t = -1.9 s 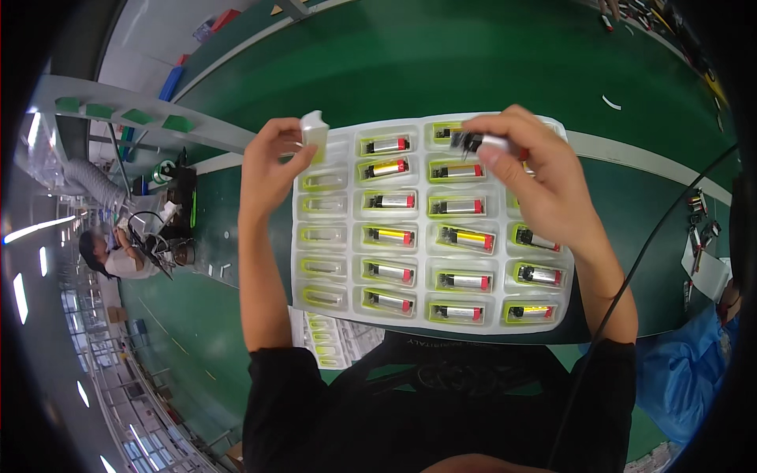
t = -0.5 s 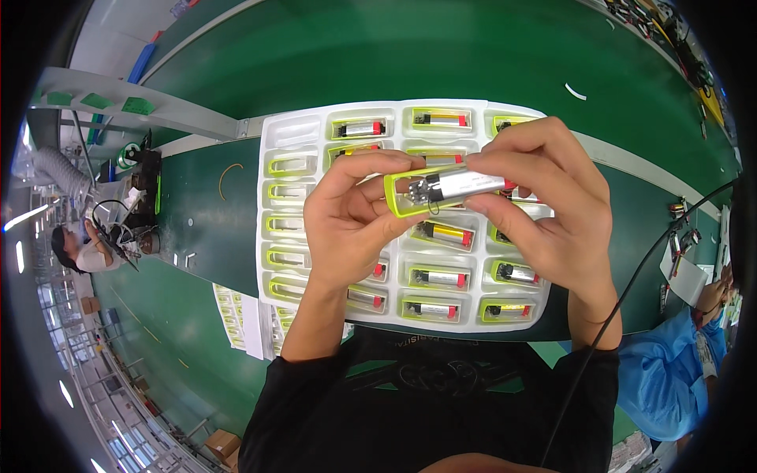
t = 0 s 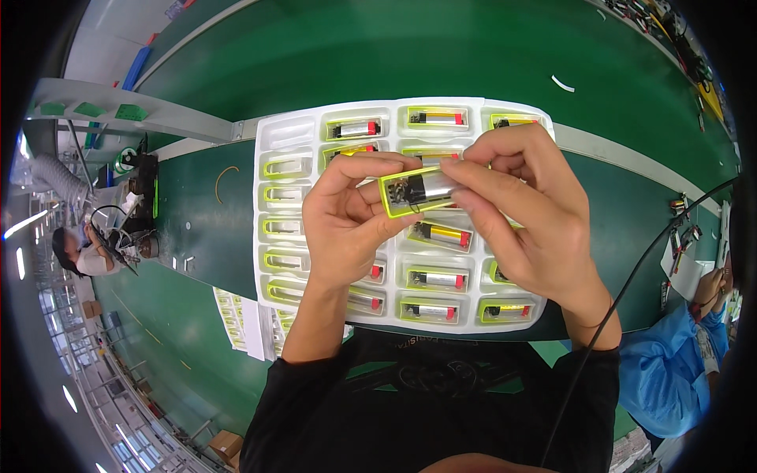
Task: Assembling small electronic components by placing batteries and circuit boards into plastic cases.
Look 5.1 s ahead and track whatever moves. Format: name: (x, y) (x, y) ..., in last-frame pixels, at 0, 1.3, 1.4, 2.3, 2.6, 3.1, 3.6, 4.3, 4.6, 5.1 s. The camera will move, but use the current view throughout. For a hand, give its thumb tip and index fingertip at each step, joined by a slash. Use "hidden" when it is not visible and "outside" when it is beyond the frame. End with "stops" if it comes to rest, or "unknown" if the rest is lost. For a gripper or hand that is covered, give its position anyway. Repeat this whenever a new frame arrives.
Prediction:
translucent lime-green plastic case: (423, 189) (417, 199) (417, 192) (416, 199) (416, 196) (425, 169) (421, 152) (423, 156) (405, 139) (426, 161)
silver battery with circuit board: (433, 187) (432, 197) (437, 192) (432, 198) (431, 195) (437, 171) (427, 148) (435, 155) (441, 171) (443, 161)
left hand: (415, 221)/(393, 168) (407, 225)/(384, 175) (407, 223)/(380, 171) (412, 231)/(383, 175) (412, 228)/(381, 172) (415, 197)/(386, 151) (423, 190)/(384, 139) (421, 182)/(388, 135) (405, 173)/(374, 129) (426, 199)/(392, 143)
right hand: (462, 202)/(455, 169) (481, 214)/(467, 178) (487, 213)/(474, 176) (480, 210)/(470, 177) (474, 207)/(463, 176) (468, 179)/(468, 143) (457, 156)/(475, 130) (454, 168)/(462, 138) (469, 180)/(486, 148) (467, 171)/(475, 136)

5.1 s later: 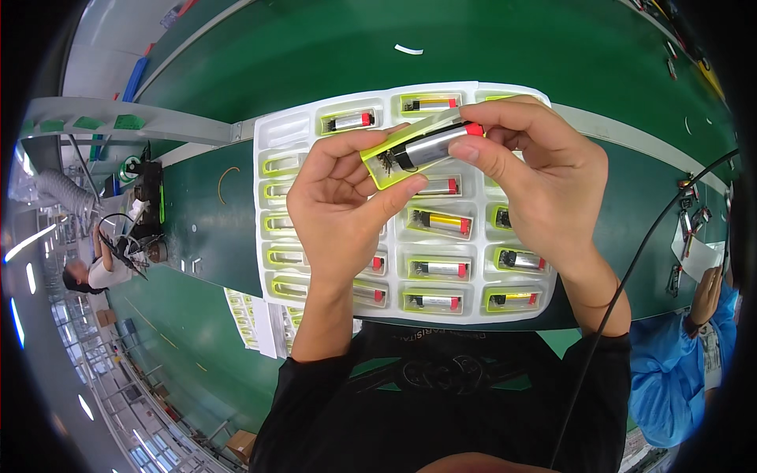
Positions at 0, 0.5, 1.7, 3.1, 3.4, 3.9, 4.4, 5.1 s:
translucent lime-green plastic case: (413, 147) (411, 140) (425, 207) (364, 55) (368, 45) (359, 43) (359, 43) (273, 137)
silver battery with circuit board: (431, 145) (422, 143) hidden (367, 54) (371, 44) (363, 41) (363, 41) (277, 136)
silver battery with circuit board: hidden hidden (694, 77) (694, 77) (664, 74) (610, 75) (622, 114) (609, 112)
left hand: (417, 186)/(378, 132) (402, 161)/(384, 133) (433, 219)/(438, 196) (363, 49)/(365, 46) (344, 56)/(348, 43) (255, 247)/(253, 232) (312, 99)/(313, 76) (280, 146)/(283, 125)
right hand: (456, 154)/(462, 118) (435, 149)/(441, 108) (459, 235)/(478, 225) (610, 71)/(613, 70) (622, 37)/(632, 34) (621, 81)/(619, 67) (632, 124)/(628, 105) (622, 121)/(616, 104)

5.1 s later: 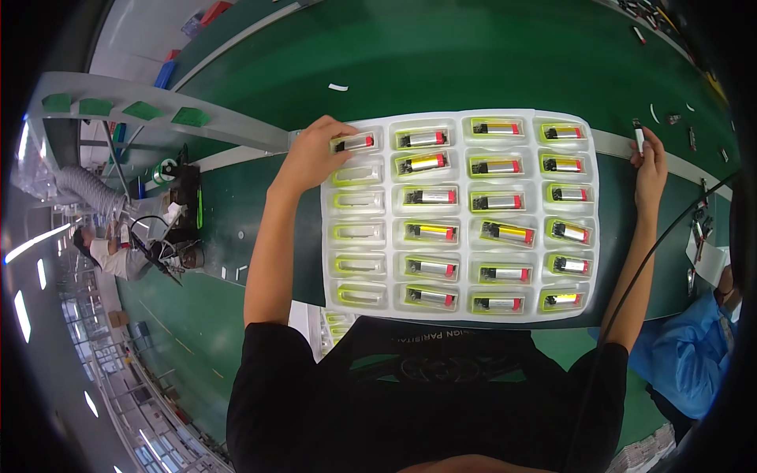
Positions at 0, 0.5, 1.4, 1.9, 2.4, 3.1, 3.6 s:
translucent lime-green plastic case: (352, 143) (370, 135) stops
silver battery with circuit board: (355, 143) (371, 136) stops
silver battery with circuit board: (640, 137) (668, 138) (617, 136) (573, 160) (570, 149) (604, 148) (592, 172)
translucent lime-green plastic case: (357, 175) (357, 177) (530, 167) (530, 188) (524, 174) (525, 165) (538, 189)
left hand: (350, 152)/(353, 132) (352, 187)/(355, 166) (520, 191)/(517, 147) (529, 207)/(531, 166) (520, 197)/(519, 152) (519, 192)/(514, 142) (524, 216)/(526, 161)
right hand: (647, 142)/(642, 127) (651, 141)/(646, 129) (573, 190)/(578, 157) (561, 205)/(551, 171) (561, 192)/(548, 165) (587, 188)/(579, 160) (577, 217)/(567, 183)

